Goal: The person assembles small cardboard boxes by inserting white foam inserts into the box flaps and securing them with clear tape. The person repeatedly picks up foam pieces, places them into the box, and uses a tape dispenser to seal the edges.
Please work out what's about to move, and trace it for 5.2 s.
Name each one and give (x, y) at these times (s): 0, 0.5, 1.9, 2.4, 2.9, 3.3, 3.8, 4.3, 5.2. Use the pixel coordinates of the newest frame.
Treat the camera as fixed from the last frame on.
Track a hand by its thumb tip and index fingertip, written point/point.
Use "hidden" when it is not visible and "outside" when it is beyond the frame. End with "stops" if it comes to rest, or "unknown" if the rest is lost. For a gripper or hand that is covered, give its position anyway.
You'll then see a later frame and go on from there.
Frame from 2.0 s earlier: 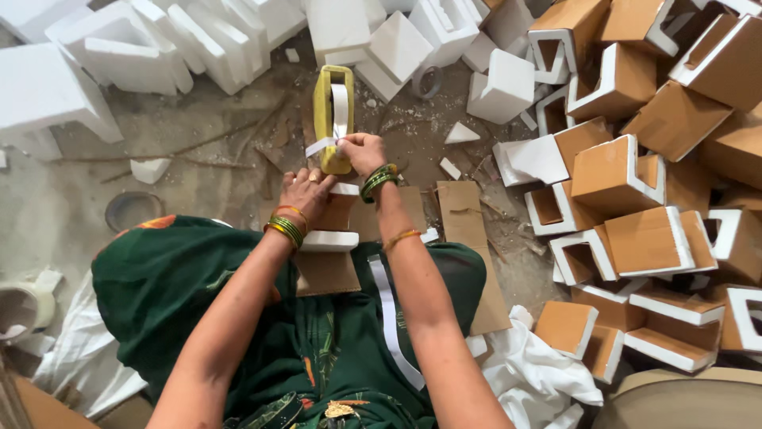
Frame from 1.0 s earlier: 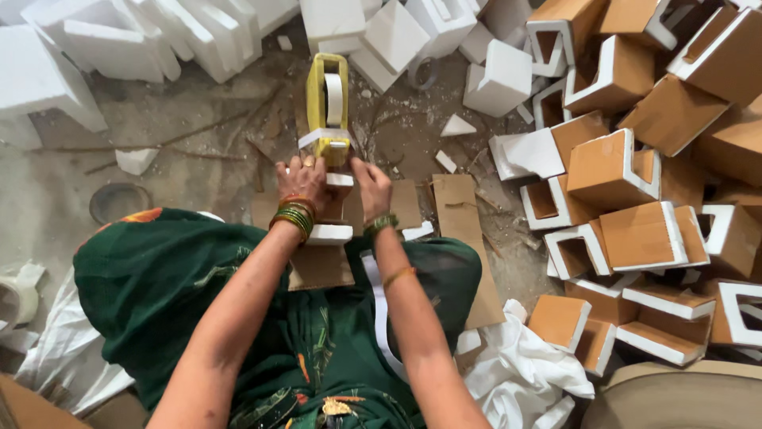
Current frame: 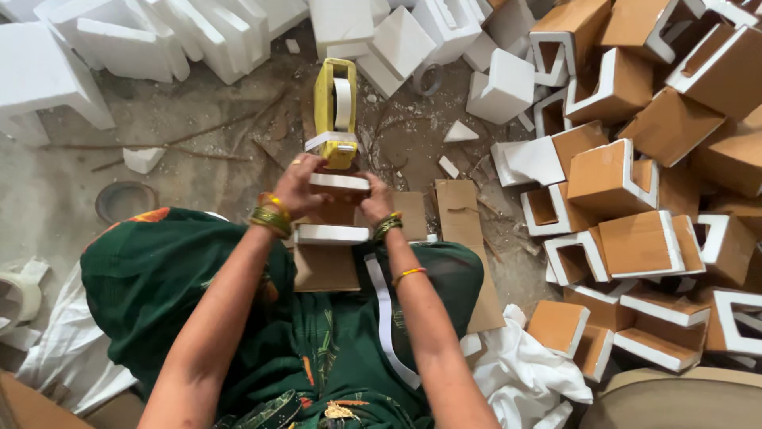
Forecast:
cardboard-covered foam channel: (333, 211) (337, 204) (336, 210) (338, 213) (334, 216) (344, 216) (352, 210) (334, 222) (332, 210)
left hand: (329, 196)/(326, 161) (318, 179)/(320, 165) (319, 185)/(320, 167) (326, 186)/(311, 163) (326, 201)/(327, 175) (320, 192)/(305, 186) (333, 216)/(320, 175) (338, 199)/(319, 180) (327, 188)/(334, 174)
right hand: (348, 199)/(354, 179) (366, 168)/(361, 149) (336, 188)/(340, 191) (328, 164)/(337, 167) (338, 161)/(348, 164) (352, 197)/(368, 178) (364, 205)/(382, 209) (343, 192)/(341, 176) (367, 141)/(360, 138)

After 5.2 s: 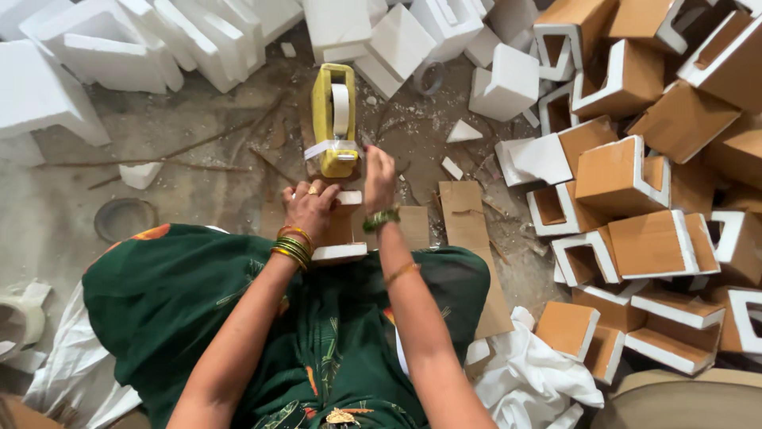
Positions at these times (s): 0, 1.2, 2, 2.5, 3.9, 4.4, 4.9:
cardboard-covered foam channel: (337, 224) (341, 230) (350, 234) (339, 228) (343, 231) (341, 231) (335, 227)
left hand: (332, 202)/(339, 188) (342, 214)/(332, 189) (344, 212)/(346, 193) (317, 201)/(317, 188) (326, 214)/(322, 190) (332, 216)/(329, 194) (302, 232)/(289, 218)
right hand: (372, 153)/(365, 150) (353, 179)/(353, 180) (363, 219)/(359, 192) (370, 203)/(360, 177) (336, 178)/(346, 183) (355, 170)/(358, 164) (382, 209)/(382, 183)

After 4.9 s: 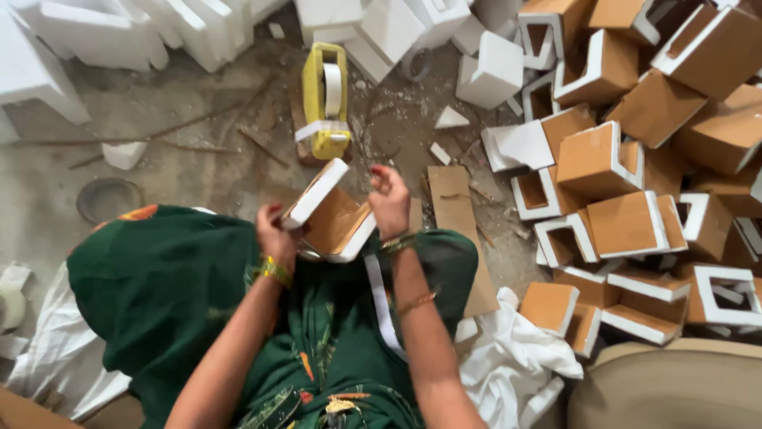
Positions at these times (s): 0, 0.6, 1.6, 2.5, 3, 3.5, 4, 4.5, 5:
cardboard-covered foam channel: (329, 214) (321, 197) (326, 188) (334, 231) (344, 233) (361, 274) (368, 313) (334, 260) hidden
left hand: (295, 220)/(282, 206) (304, 221)/(278, 209) (314, 220)/(312, 217) (308, 256)/(279, 231) (311, 254)/(289, 227) (328, 276)/(336, 252) (341, 307)/(361, 300) (296, 269)/(288, 238) (64, 319)/outside
right hand: (374, 194)/(374, 169) (331, 191)/(334, 188) (384, 209)/(358, 191) (337, 165)/(331, 177) (335, 162)/(331, 171) (377, 205)/(363, 209) (382, 285)/(376, 266) (363, 254)/(371, 225) (561, 178)/(587, 160)

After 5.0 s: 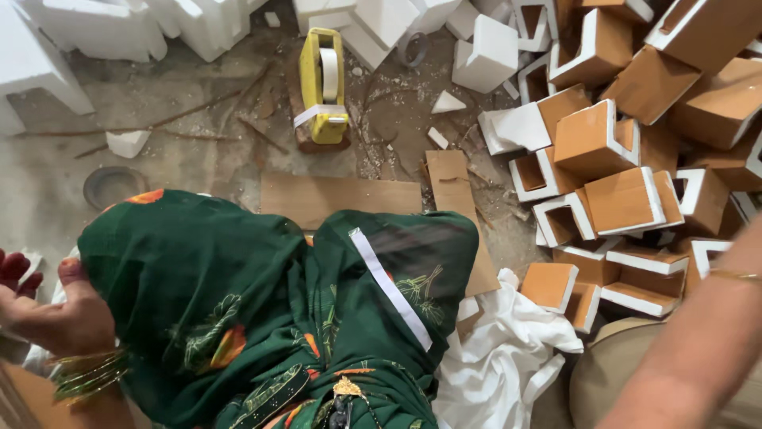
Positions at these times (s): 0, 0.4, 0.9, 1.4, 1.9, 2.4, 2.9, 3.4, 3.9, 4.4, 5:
white U-shaped foam insert: (31, 62) (31, 62) (31, 62) (31, 62) (40, 55) (339, 150) (350, 168) (346, 175) (346, 175) (352, 174) (350, 170)
tan cardboard strip: (458, 219) (468, 225) (572, 124) (333, 192) (329, 192) (329, 192) (334, 191) (348, 180) (350, 177) (353, 188) (351, 184)
right hand: (569, 155)/(596, 138) (477, 239)/(484, 227) (534, 181)/(544, 182) (355, 230)/(350, 232) (376, 248)/(374, 240) (367, 201)/(381, 182) (336, 190)/(353, 163) (325, 204)/(338, 177) (328, 205)/(336, 175) (337, 203)/(345, 179) (331, 207)/(340, 181)

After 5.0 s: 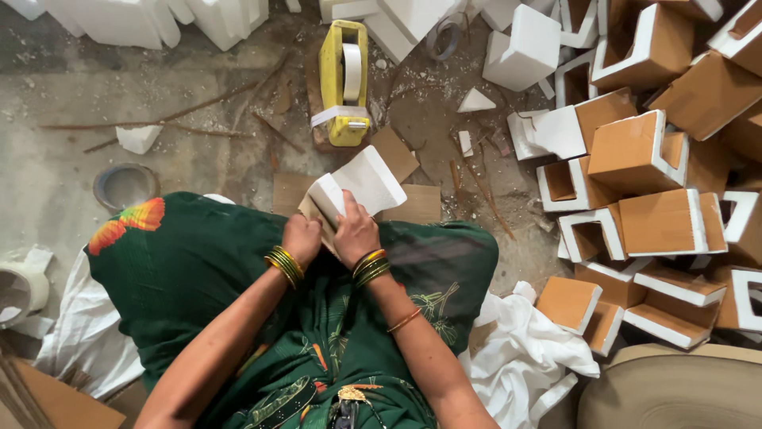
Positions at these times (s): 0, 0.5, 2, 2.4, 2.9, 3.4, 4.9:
white U-shaped foam insert: (357, 191) (356, 188) (345, 196) (344, 178) (342, 183) (347, 186) (335, 167)
tan cardboard strip: (358, 188) (362, 184) (342, 206) (340, 190) hidden hidden hidden
left hand: (317, 216)/(314, 225) (306, 191)/(329, 206) (340, 164)/(338, 157) (357, 173)/(329, 140) (352, 167)/(329, 141) (352, 169)/(333, 141) (318, 151)/(313, 130)
right hand: (337, 218)/(347, 189) (333, 224)/(345, 191) (345, 235)/(339, 209) (329, 218)/(335, 199) (521, 265)/(543, 259) (473, 391)/(488, 374) (368, 203)/(365, 199)

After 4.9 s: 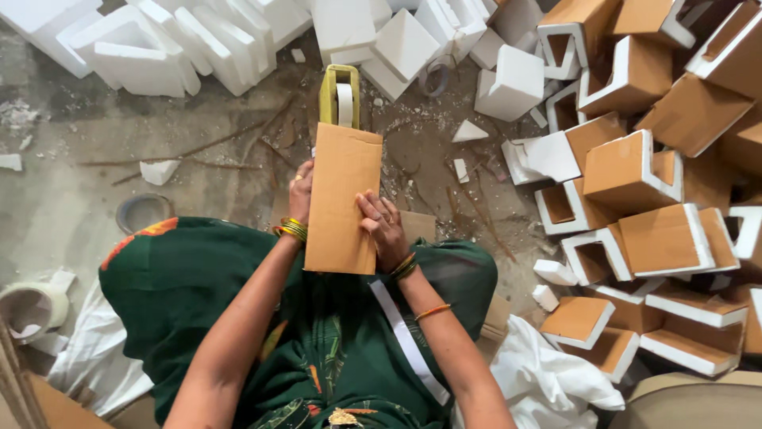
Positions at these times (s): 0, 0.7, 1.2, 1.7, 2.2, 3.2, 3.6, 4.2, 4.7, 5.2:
white U-shaped foam insert: (339, 191) (338, 207) (345, 206) (345, 211) (342, 210) (346, 202) (342, 210) (345, 218) (339, 216) (339, 219)
tan cardboard strip: hidden (332, 252) (336, 254) (347, 259) (345, 260) (350, 253) (351, 264) (339, 266) stops
orange-brown cardboard strip: (344, 198) (348, 195) (349, 198) (345, 211) (341, 209) (345, 202) (342, 209) (341, 216) stops
left hand: (323, 175)/(319, 156) (327, 203)/(319, 198) (321, 208)/(310, 200) (324, 205)/(311, 204) (321, 206)/(304, 202) (320, 199)/(304, 195) (320, 200)/(316, 176) (328, 184)/(337, 181) (324, 182)/(326, 174) (327, 183)/(329, 182)
right hand: (365, 222)/(362, 218) (370, 226)/(348, 209) (371, 204)/(374, 195) (356, 200)/(367, 199) (366, 201)/(362, 203) (367, 192)/(376, 183) (357, 196)/(371, 172) (351, 204)/(370, 181) (348, 200)/(359, 177) (348, 201)/(356, 184)

